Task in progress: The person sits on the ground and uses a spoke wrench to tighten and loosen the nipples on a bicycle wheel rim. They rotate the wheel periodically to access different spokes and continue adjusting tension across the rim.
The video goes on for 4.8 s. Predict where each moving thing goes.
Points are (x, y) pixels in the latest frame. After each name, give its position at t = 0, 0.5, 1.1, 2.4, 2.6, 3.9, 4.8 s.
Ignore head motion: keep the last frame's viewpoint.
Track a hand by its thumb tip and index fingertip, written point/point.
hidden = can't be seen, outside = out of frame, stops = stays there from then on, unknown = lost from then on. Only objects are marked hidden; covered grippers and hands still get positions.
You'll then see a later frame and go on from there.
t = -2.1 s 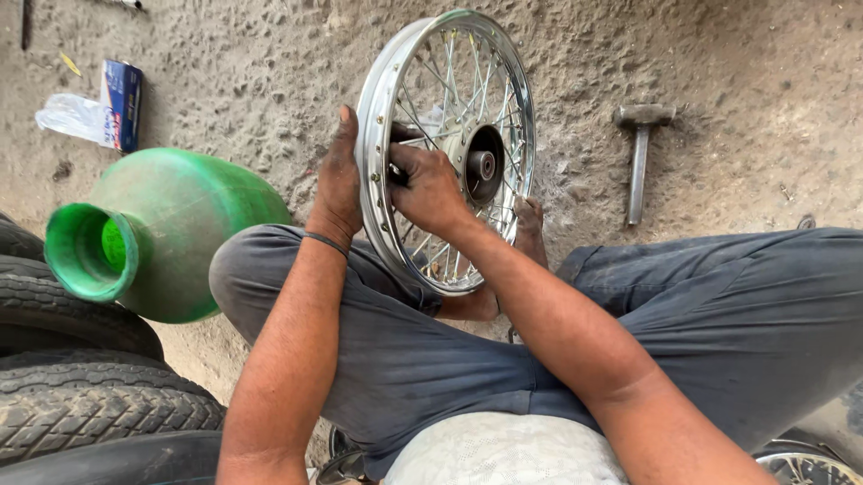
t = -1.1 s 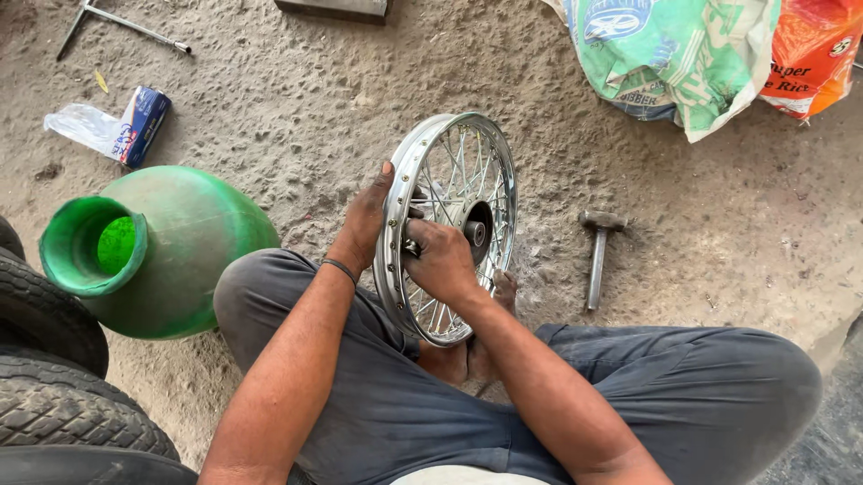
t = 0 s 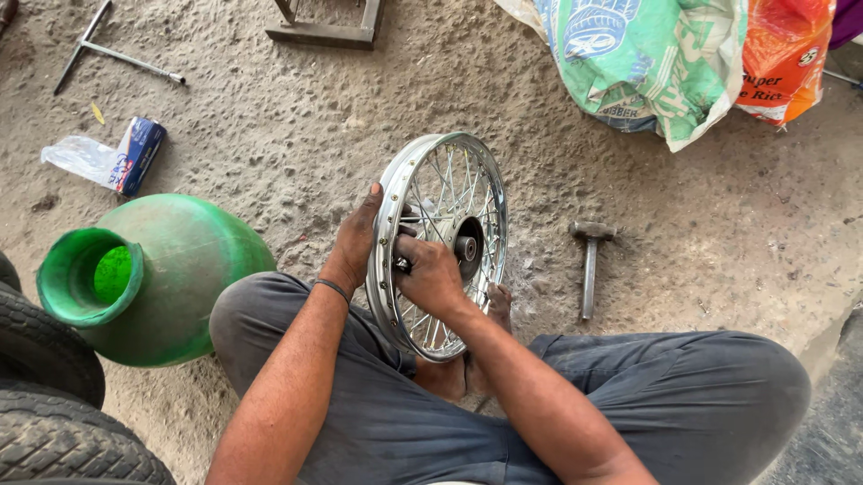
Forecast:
chrome spoked wheel: (440, 245) (439, 246) (436, 242) (464, 265) (466, 263) (570, 299) (572, 302)
left hand: (373, 185)/(402, 211) (372, 186)/(403, 211) (364, 188)/(394, 210) (468, 235)/(451, 220) (464, 233)/(444, 234) (656, 327)/(657, 318) (661, 338)/(653, 348)
right hand: (394, 265)/(392, 254) (396, 273)/(397, 259) (390, 269)/(392, 249) (460, 234)/(456, 222) (464, 232)/(465, 217) (683, 278)/(681, 288) (681, 282)/(674, 292)

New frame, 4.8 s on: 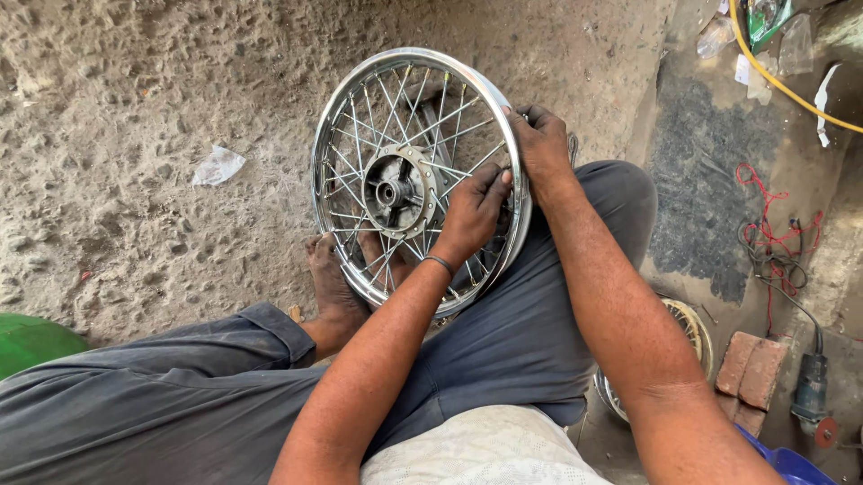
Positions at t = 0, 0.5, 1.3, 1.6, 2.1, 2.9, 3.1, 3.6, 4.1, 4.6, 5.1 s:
left hand: (508, 178)/(506, 190) (500, 197)/(506, 170) (504, 189)/(502, 188) (505, 187)/(502, 188) (507, 185)/(500, 190) (505, 185)/(504, 188) (505, 183)/(500, 191) (506, 189)/(508, 184) (499, 200)/(496, 178) (498, 191)/(497, 187) (497, 194)/(487, 183)

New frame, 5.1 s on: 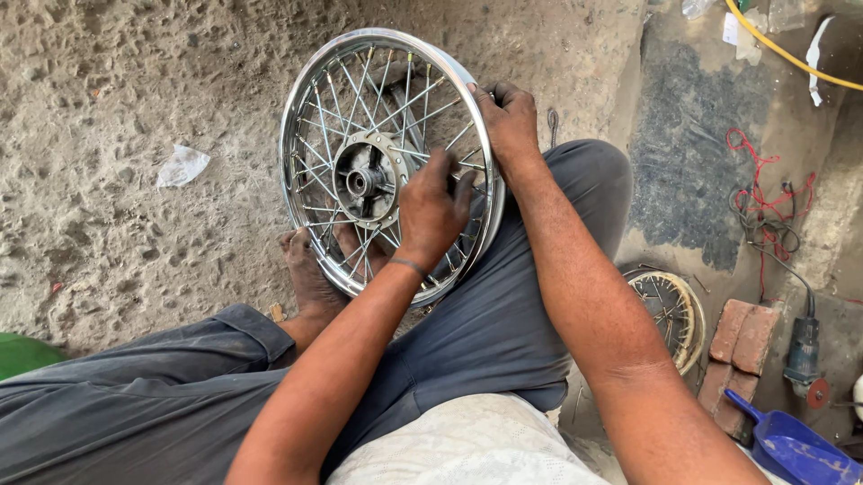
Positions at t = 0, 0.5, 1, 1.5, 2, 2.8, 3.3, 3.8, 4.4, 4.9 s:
chrome spoked wheel: (391, 168) (389, 168) (390, 168) (391, 167) (392, 169) (380, 171) (178, 216) (181, 220) stops
small metal spoke wrench: hidden hidden hidden hidden hidden hidden (305, 230) (143, 276) (159, 259) (219, 266)
left hand: (471, 176)/(460, 165) (488, 182)/(489, 195) (488, 183)/(490, 199) (490, 178)/(486, 195) (491, 184)/(492, 198) (467, 203)/(467, 200) (103, 296)/(135, 256) (103, 293)/(125, 275) (111, 284)/(139, 263) (125, 283)/(146, 261)
right hand: (472, 86)/(474, 102) (471, 88)/(472, 106) (474, 88)/(476, 107) (477, 88)/(478, 110) (475, 90)/(478, 108) (467, 74)/(457, 88) (317, 231)/(303, 217) (155, 281)/(155, 262) (171, 267)/(178, 248) (208, 277)/(211, 249)

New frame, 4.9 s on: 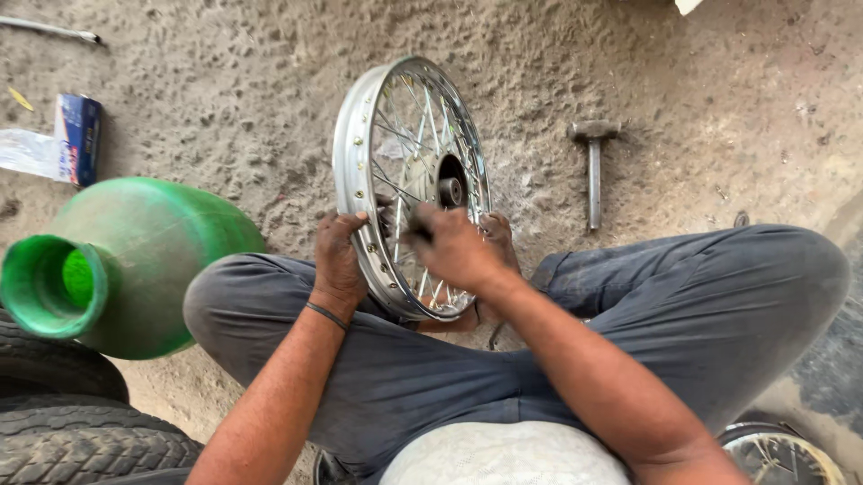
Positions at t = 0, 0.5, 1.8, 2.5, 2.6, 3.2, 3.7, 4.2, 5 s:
chrome spoked wheel: (413, 190) (415, 191) (415, 190) (415, 192) (416, 191) (418, 189) (460, 205) (403, 206) (400, 211)
small metal spoke wrench: (415, 233) (399, 237) (413, 227) (398, 203) (406, 180) (426, 215) (478, 281) (398, 197) (345, 215)
left hand: (359, 217)/(375, 208) (363, 215)/(380, 208) (363, 211)/(379, 203) (356, 205)/(373, 205) (361, 207)/(377, 202) (366, 200)/(381, 193) (452, 209)/(450, 180) (310, 193)/(333, 210) (297, 203)/(308, 208)
right hand: (406, 238)/(415, 218) (391, 243)/(398, 235) (401, 233)/(405, 227) (403, 220)/(408, 204) (398, 192)/(407, 182) (432, 232)/(434, 203) (455, 292)/(462, 285) (394, 213)/(387, 203) (337, 229)/(332, 204)

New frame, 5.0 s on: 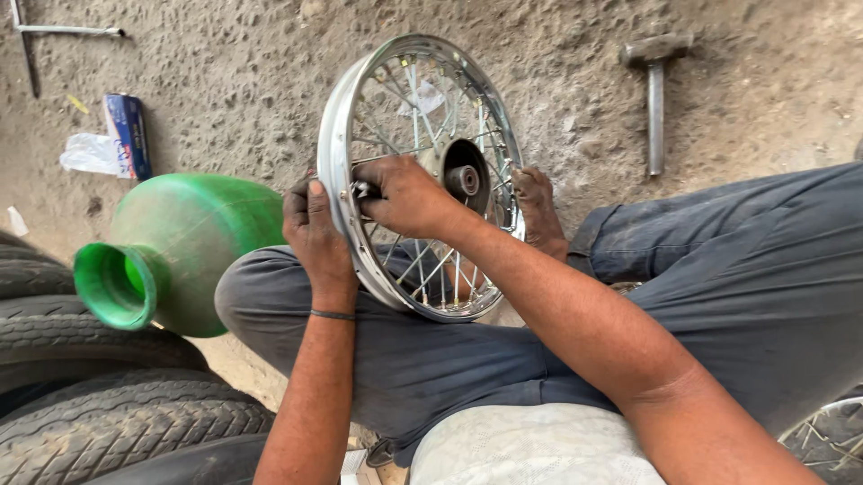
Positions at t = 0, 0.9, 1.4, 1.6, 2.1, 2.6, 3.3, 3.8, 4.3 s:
small metal spoke wrench: (364, 190) (359, 193) (365, 211) stops
right hand: (357, 206)/(349, 180) (352, 211)/(350, 184) (371, 224)/(363, 204) (382, 219)/(366, 195) (383, 217)/(375, 198) (378, 218)/(375, 199) (374, 217)/(370, 198) (370, 219)/(369, 197) (365, 221)/(367, 205)

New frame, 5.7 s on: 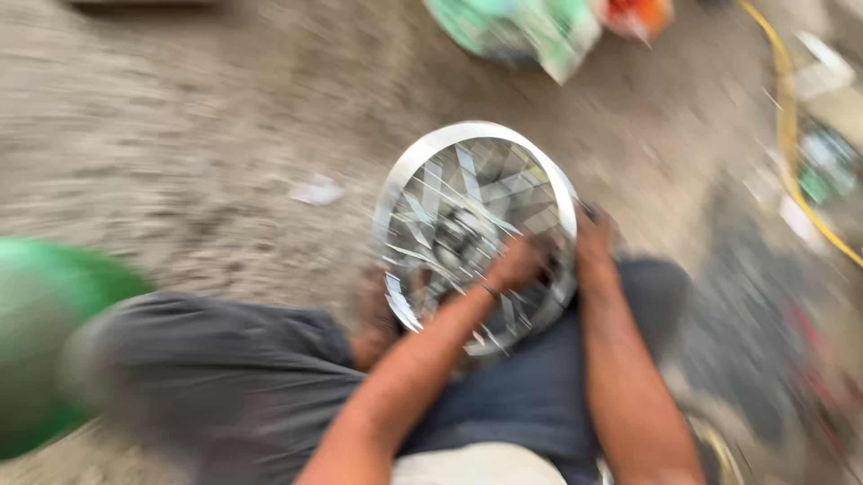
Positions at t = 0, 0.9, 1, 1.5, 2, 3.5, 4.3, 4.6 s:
left hand: (561, 262)/(565, 248) (544, 261)/(561, 247) (545, 262)/(561, 246) (541, 263)/(561, 248) (542, 261)/(557, 245) (566, 249)/(560, 259) (561, 270)/(565, 257) (563, 272)/(573, 258)
right hand: (572, 195)/(566, 196) (571, 201)/(561, 215) stops

